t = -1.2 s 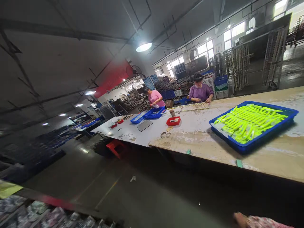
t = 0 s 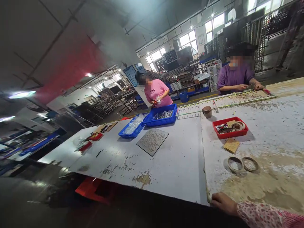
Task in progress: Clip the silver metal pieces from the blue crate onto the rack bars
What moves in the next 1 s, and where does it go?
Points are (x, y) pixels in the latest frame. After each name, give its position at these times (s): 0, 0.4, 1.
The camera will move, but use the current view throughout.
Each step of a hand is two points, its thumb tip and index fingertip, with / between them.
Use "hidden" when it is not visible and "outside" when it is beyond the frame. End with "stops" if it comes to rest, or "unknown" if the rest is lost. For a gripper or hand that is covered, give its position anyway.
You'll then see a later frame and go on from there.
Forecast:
right hand: (213, 201)/(215, 207) (193, 179)/(194, 184) (179, 145)/(183, 145)

